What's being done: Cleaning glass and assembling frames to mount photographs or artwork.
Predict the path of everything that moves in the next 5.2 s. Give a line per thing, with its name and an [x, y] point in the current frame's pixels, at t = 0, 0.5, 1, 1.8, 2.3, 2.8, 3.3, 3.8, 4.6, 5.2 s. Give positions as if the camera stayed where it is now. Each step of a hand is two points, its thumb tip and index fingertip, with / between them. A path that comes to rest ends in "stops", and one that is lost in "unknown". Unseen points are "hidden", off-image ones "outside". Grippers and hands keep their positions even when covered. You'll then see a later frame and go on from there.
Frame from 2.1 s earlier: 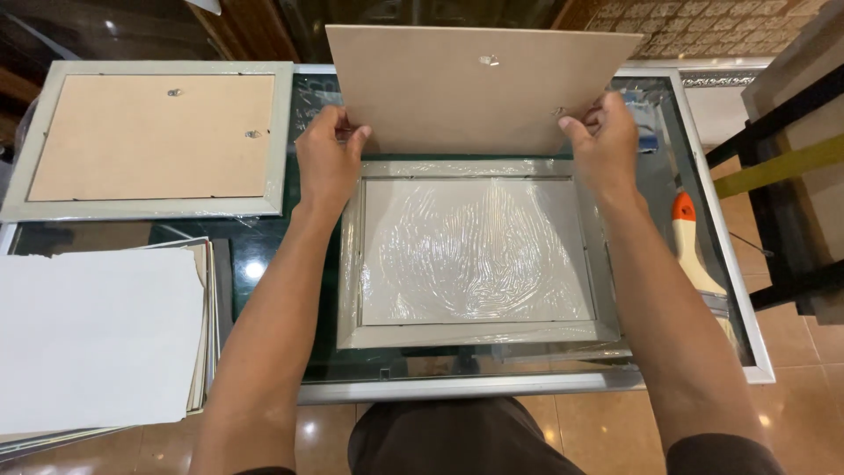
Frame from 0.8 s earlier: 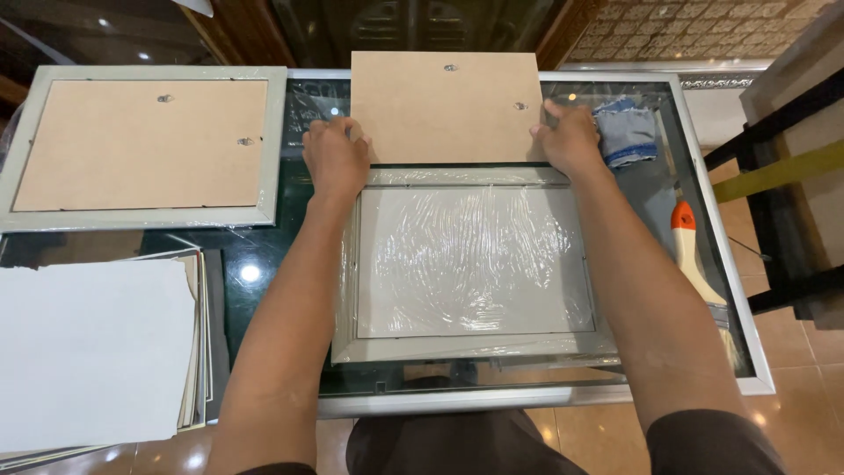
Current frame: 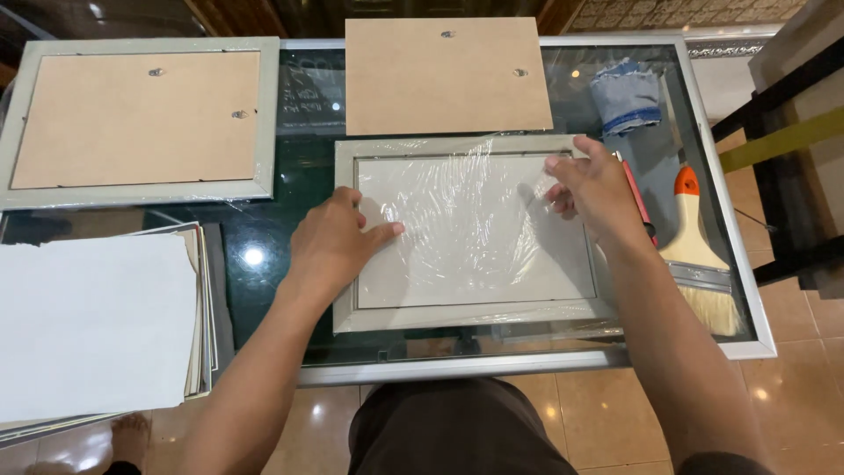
clear plastic sheet: [468, 222] [465, 221] [466, 219] [426, 81] stops
left hand: [398, 230]/[353, 200] [395, 210]/[385, 211] [387, 232]/[382, 213] [355, 225]/[337, 146] [336, 208]/[329, 242] [396, 230]/[316, 163] [393, 241]/[325, 172] stops
right hand: [551, 163]/[578, 137] [538, 170]/[540, 168] [548, 208]/[531, 202] [605, 207]/[612, 109] [634, 189]/[584, 210] [743, 155]/[624, 147] [711, 138]/[598, 150] [639, 147]/[571, 151] [652, 146]/[589, 154] [589, 225]/[591, 232]

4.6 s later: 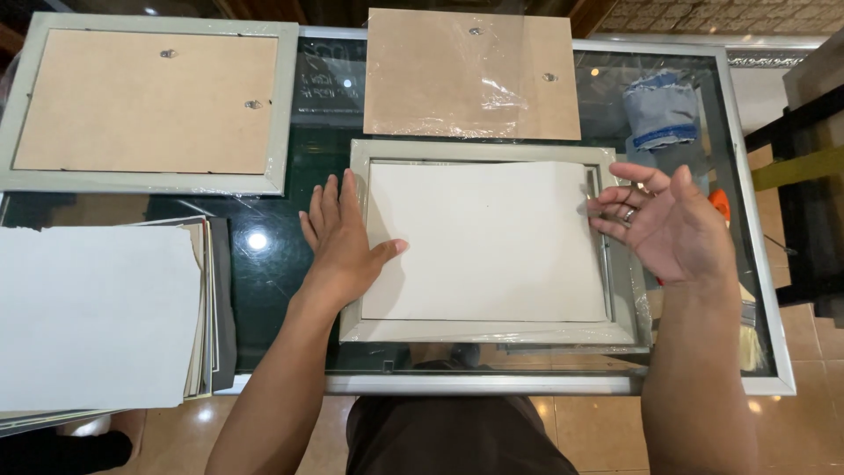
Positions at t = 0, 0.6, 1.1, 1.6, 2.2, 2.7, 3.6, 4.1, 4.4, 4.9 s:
white paper sheet: [483, 240] [499, 239] hidden hidden [489, 391] hidden hidden hidden hidden hidden
paintbrush with orange-tipped handle: [738, 284] [738, 284] [738, 284] [738, 284] [738, 284] [738, 284] [738, 284] [717, 296] [756, 265] [420, 162]
left hand: [405, 246]/[343, 174] [405, 246]/[341, 176] [405, 266]/[340, 186] [402, 299]/[348, 235] [400, 294]/[349, 235] [409, 338]/[346, 240] [416, 355]/[351, 254] [417, 354]/[338, 252] [421, 355]/[342, 252] [422, 354]/[348, 253]
right hand: [688, 169]/[618, 171] [609, 242]/[610, 249] outside unknown

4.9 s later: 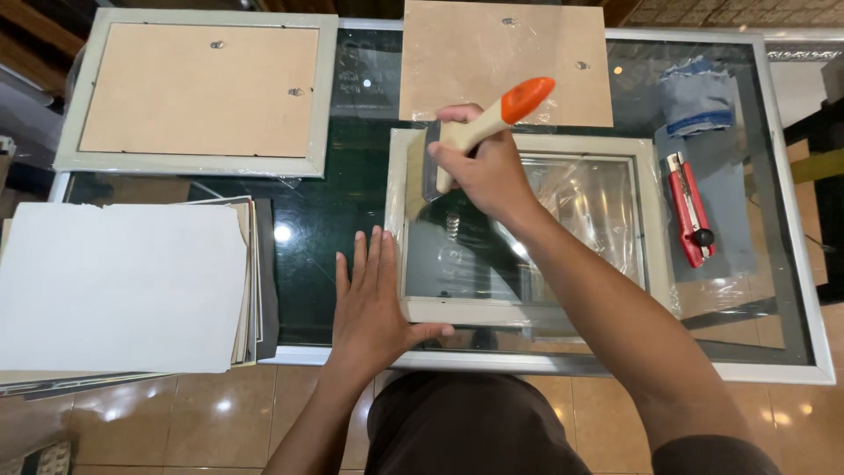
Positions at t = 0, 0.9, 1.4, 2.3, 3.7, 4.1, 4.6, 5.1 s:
paintbrush with orange-tipped handle: [464, 139] [454, 213] [725, 236] [517, 217] [635, 190] [679, 312] [677, 315] [633, 196]
left hand: [452, 335]/[382, 234] [450, 334]/[381, 230] [451, 334]/[379, 228] [455, 334]/[378, 231] [453, 334]/[377, 233] [414, 358]/[287, 278] [418, 372]/[284, 288] [449, 367]/[372, 238]
right hand: [445, 148]/[442, 125] [433, 220]/[433, 185] [688, 245]/[692, 204] [498, 249]/[479, 225] [626, 200]/[617, 179] [655, 318]/[664, 288] [652, 308]/[661, 282] [619, 212]/[616, 181]

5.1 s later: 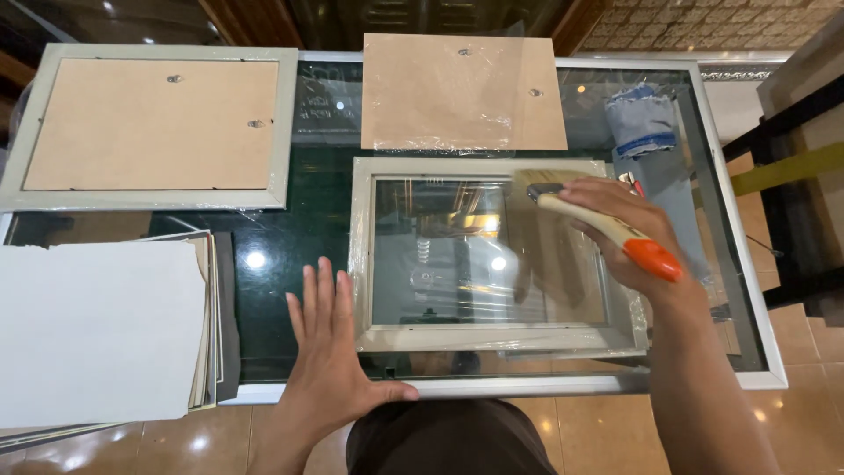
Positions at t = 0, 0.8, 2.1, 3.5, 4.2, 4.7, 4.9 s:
paintbrush with orange-tipped handle: [580, 214] [586, 288] [497, 265] [465, 191] [584, 204] [581, 283] [687, 292]
left hand: [418, 393]/[332, 269] [419, 358]/[342, 276] [416, 355]/[336, 275] [418, 355]/[348, 275] stops
right hand: [572, 229]/[566, 199] [570, 284]/[575, 260] [484, 271]/[485, 243] [449, 191]/[445, 163] [569, 203]/[566, 179] [567, 283]/[561, 253] [667, 289]/[664, 261]

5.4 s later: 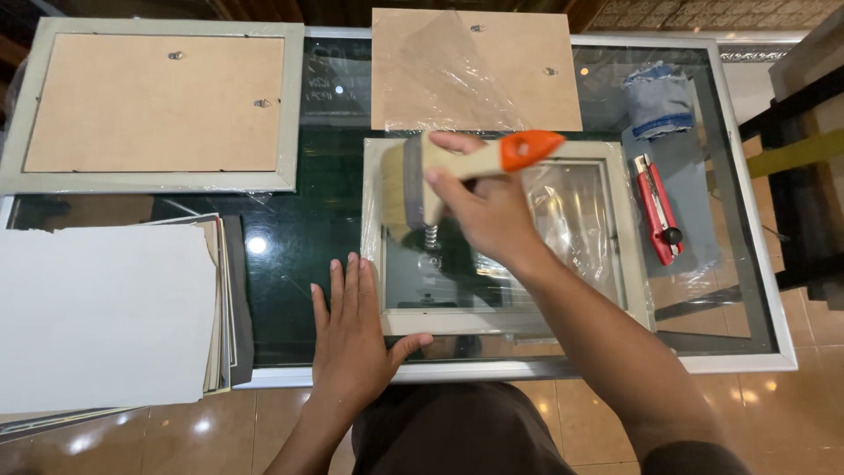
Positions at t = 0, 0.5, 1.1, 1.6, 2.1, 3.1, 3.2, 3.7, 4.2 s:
paintbrush with orange-tipped handle: [451, 172] [694, 163] [631, 234] [627, 217] [630, 175] [510, 218] [507, 159] [508, 195] [461, 212]
left hand: [430, 338]/[358, 262] [432, 342]/[362, 262] [598, 291]/[604, 249] [618, 234]/[622, 196] [617, 189]/[632, 142] [508, 226]/[506, 199] [502, 176]/[504, 147] [491, 192]/[504, 170] [464, 244]/[462, 217]
right hand: [440, 176]/[440, 144] [661, 173]/[671, 152] [615, 288]/[636, 262] [588, 321]/[592, 330] [592, 319]/[597, 330] [517, 344]/[521, 345] [515, 341]/[518, 342] stops

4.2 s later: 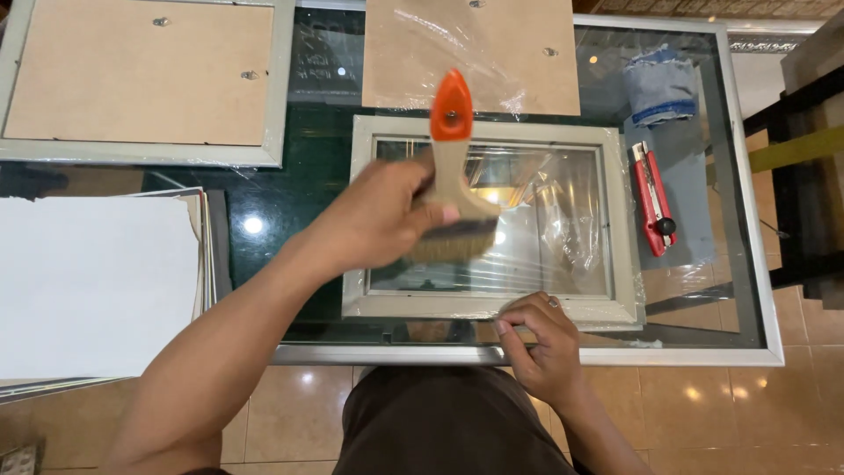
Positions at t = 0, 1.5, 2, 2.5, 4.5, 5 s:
paintbrush with orange-tipped handle: [454, 191] [566, 152] [371, 113] [549, 194] [403, 289] [411, 138]
left hand: [454, 225]/[454, 197] [576, 163]/[574, 136] [374, 145]/[378, 113] [572, 212]/[559, 182] unknown
right hand: [501, 322]/[503, 324] [605, 257]/[624, 225] [607, 255]/[625, 227] [629, 254]/[630, 224] [406, 315]/[383, 276] [405, 140]/[409, 104]

